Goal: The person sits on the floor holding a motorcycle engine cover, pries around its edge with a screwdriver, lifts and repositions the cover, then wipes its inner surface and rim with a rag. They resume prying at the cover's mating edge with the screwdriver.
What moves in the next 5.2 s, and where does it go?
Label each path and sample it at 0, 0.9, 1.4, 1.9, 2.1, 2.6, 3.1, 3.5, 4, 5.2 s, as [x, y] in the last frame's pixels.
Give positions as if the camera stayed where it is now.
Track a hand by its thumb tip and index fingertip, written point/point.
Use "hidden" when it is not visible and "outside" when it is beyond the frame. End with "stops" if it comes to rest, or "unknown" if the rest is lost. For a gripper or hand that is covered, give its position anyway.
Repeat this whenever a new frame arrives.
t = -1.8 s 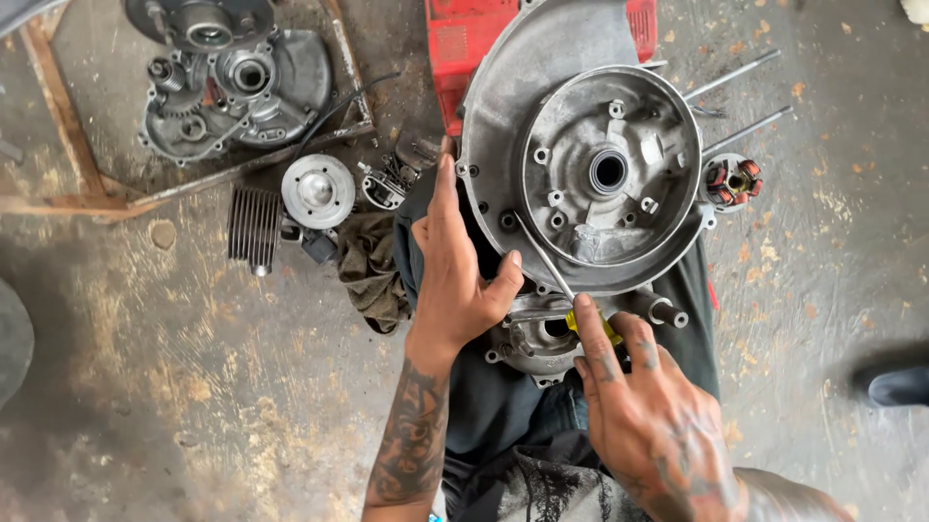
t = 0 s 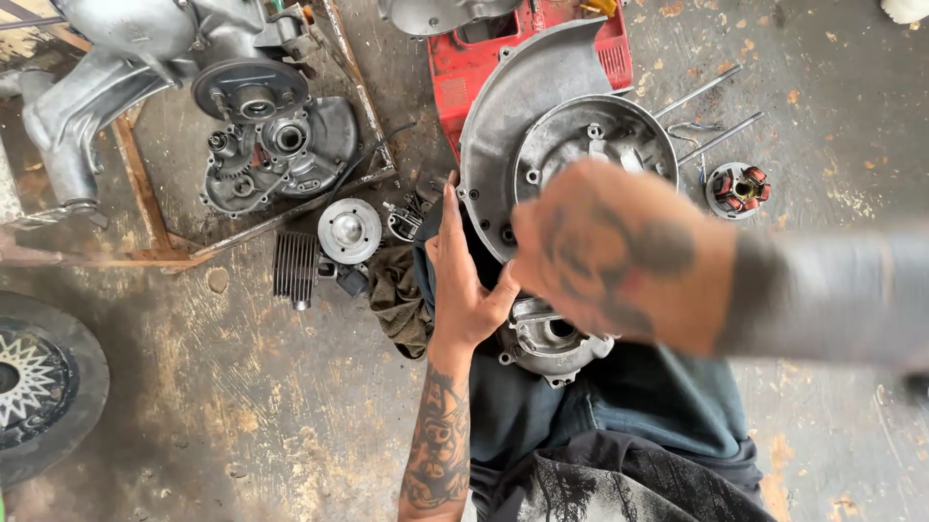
gray metal engine cover: [559, 157] [574, 188] [574, 188] [572, 186] [596, 190] [589, 220] [580, 211] [572, 215] [561, 215] [558, 205]
yellow and black handled screwdriver: hidden [592, 279] [596, 256] [774, 201] [816, 213] [684, 282] hidden hidden hidden hidden
red-handled wire brush: [731, 285] [731, 285] [731, 285] [731, 285] [731, 285] [731, 285] [713, 288] [720, 262] [540, 313] [544, 280]
left hand: [517, 267]/[454, 189] [517, 261]/[449, 185] [514, 258]/[446, 188] [505, 260]/[474, 196] [538, 267]/[549, 213] [558, 279]/[570, 240] [488, 240]/[459, 201] [476, 238]/[442, 190] [473, 237]/[448, 192] [480, 248]/[455, 201]
right hand: [570, 268]/[574, 260] [635, 320]/[581, 245] [640, 294]/[584, 265] [804, 248]/[785, 168] [831, 255]/[828, 199] [680, 299]/[693, 273] [719, 301]/[722, 301] [755, 282]/[748, 253] [606, 307]/[567, 265] [586, 270]/[586, 248]

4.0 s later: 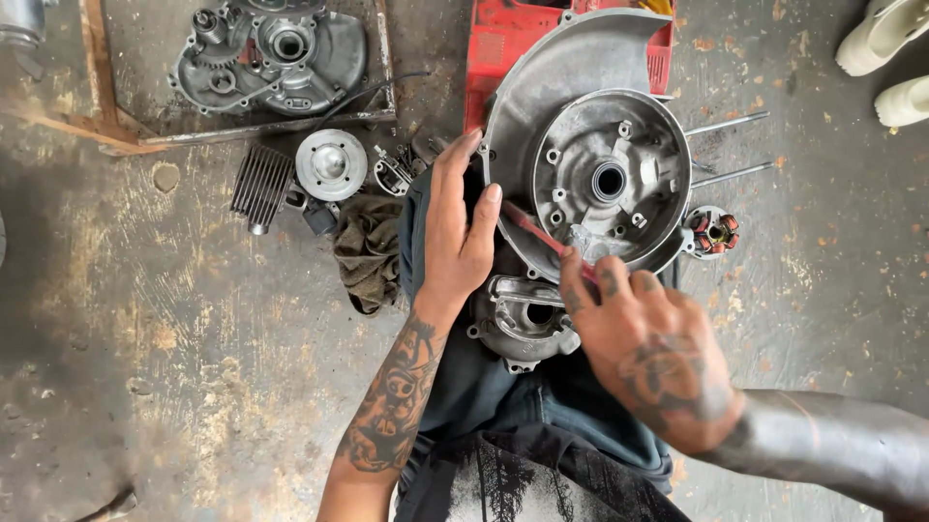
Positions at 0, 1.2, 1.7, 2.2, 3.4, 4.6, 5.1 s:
gray metal engine cover: [589, 186] [589, 174] [572, 126] [585, 180] stops
red-handled wire brush: [578, 264] [583, 230] [529, 204] [541, 218] [540, 243] stops
left hand: [493, 191]/[478, 137] [499, 202]/[484, 147] stops
right hand: [612, 288]/[583, 238] [600, 247]/[605, 225] [568, 202]/[599, 208] [591, 233]/[569, 200] [572, 279]/[567, 237] [576, 281]/[559, 231] [585, 279]/[563, 229]

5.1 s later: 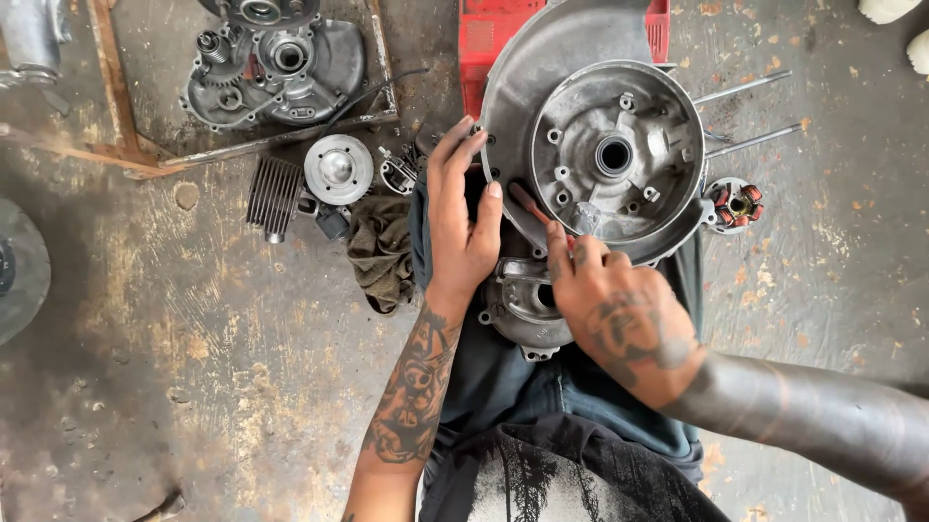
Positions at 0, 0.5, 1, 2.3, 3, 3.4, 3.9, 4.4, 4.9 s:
gray metal engine cover: [594, 162] [600, 159] [599, 163] [511, 234] [520, 155] [521, 164] [513, 183] [513, 174] [510, 171]
red-handled wire brush: [549, 223] [557, 227] [767, 209] [655, 287] [676, 83] [689, 65] [683, 46] [675, 45] [640, 212]
left hand: [496, 187]/[485, 136] [498, 193]/[482, 138] [490, 101]/[467, 54] [407, 275]/[370, 214] [455, 258]/[406, 206] [477, 271]/[421, 223] [489, 299]/[419, 269] [503, 249]/[514, 190] [499, 249]/[515, 225]
right hand: [598, 263]/[572, 211] [616, 280]/[575, 219] [736, 248]/[728, 256] [625, 278]/[650, 300] [667, 109]/[690, 108] [660, 88]/[669, 81] [638, 96]/[678, 84] [635, 90]/[660, 82] [652, 210]/[669, 188]

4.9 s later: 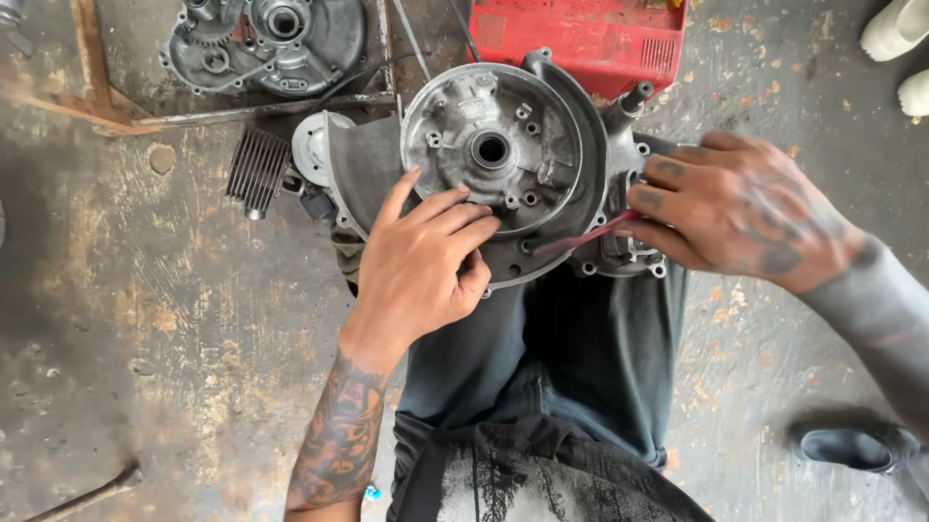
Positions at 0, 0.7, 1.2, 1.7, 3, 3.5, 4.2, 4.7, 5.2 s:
gray metal engine cover: [492, 171] [501, 171] [502, 171] [503, 174] [503, 179] [502, 176] [505, 185] [513, 194] [495, 194]
red-handled wire brush: [617, 223] [585, 222] [582, 246] [654, 159] [583, 251] [585, 245] [597, 259] [583, 272] [679, 249]
left hand: [475, 249]/[493, 226] [481, 252]/[495, 227] [485, 252]/[502, 228] [489, 253]/[504, 228] [490, 259]/[506, 232] [488, 258]/[503, 231] [491, 270]/[507, 236] [493, 278]/[508, 246] [495, 281]/[513, 245]
right hand: [629, 223]/[647, 202] [639, 209]/[605, 196] [606, 250]/[626, 238] [613, 203]/[598, 197] [658, 250]/[608, 229] [637, 251]/[601, 233] [663, 264]/[616, 241] [630, 275]/[609, 260] [699, 261]/[696, 245]

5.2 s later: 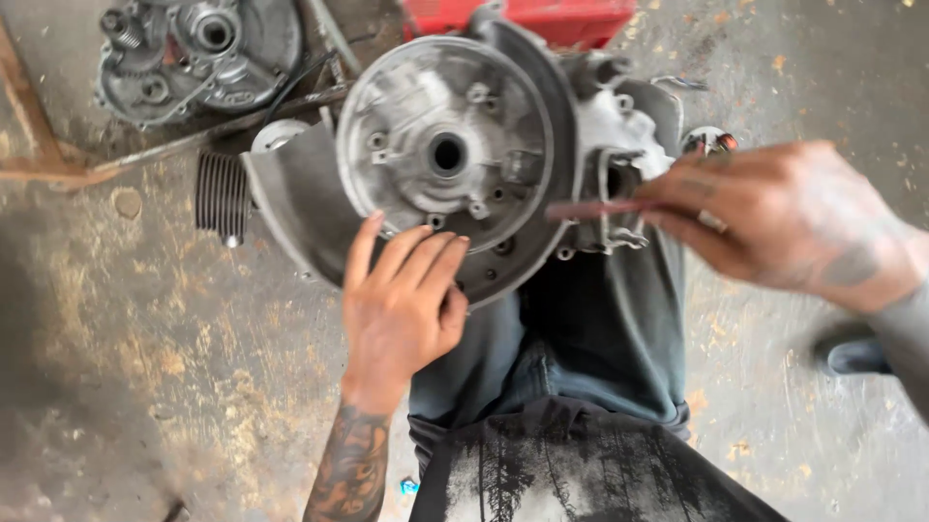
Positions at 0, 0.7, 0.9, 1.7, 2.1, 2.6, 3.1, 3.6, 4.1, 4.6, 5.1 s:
gray metal engine cover: [449, 178] [346, 186] [422, 144] [392, 164] [392, 164] [392, 164] [417, 168] [426, 174] [431, 176] stops
red-handled wire brush: [639, 206] [686, 194] [655, 199] [645, 243] [645, 243] [645, 243] hidden hidden hidden hidden hidden
long orange and black screwdriver: hidden [654, 180] [654, 180] [644, 211] [745, 224] [866, 334] [685, 276] [631, 284] [613, 261] [598, 305] [597, 265]
left hand: [451, 279]/[462, 237] [466, 256]/[488, 197] [611, 236]/[643, 163] [684, 252]/[713, 218] [762, 230]/[819, 189] [701, 312]/[724, 284] [424, 280]/[415, 207] [418, 280]/[427, 209] [422, 280]/[432, 211] stops
right hand: [661, 216]/[655, 199] [688, 214]/[687, 208] [661, 216]/[660, 212] [649, 221]/[661, 226] [752, 244]/[764, 221] [796, 328]/[775, 312] [575, 285]/[569, 270] [540, 273]/[529, 265] [528, 264]/[510, 266] [513, 288]/[503, 278] [518, 272]/[504, 267]

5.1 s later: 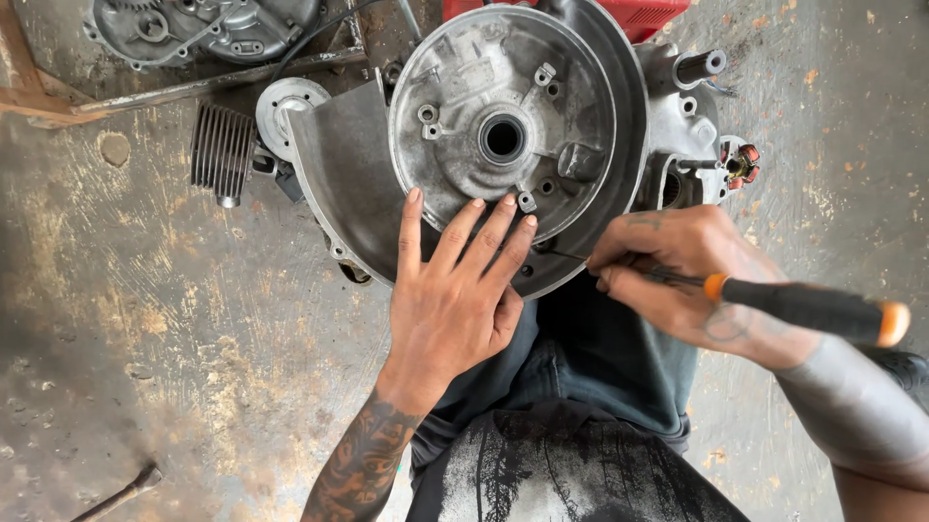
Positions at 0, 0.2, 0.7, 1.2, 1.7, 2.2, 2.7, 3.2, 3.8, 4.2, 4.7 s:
gray metal engine cover: [504, 164] [501, 163] [501, 165] [496, 167] [493, 164] stops
long orange and black screwdriver: [707, 284] [713, 285] [711, 286] [715, 323] [708, 326] [707, 329] [702, 340] [699, 345] [692, 350] [688, 357] [693, 347]
right hand: [618, 282]/[604, 276] [622, 279]/[604, 274] [617, 279]/[599, 277] [616, 294]/[601, 287] [609, 300]/[601, 290] [613, 302]/[601, 292] [612, 306]/[600, 294] [611, 307]/[598, 296] [603, 305]/[596, 296] [589, 294]/[583, 271] [589, 286]/[591, 273]

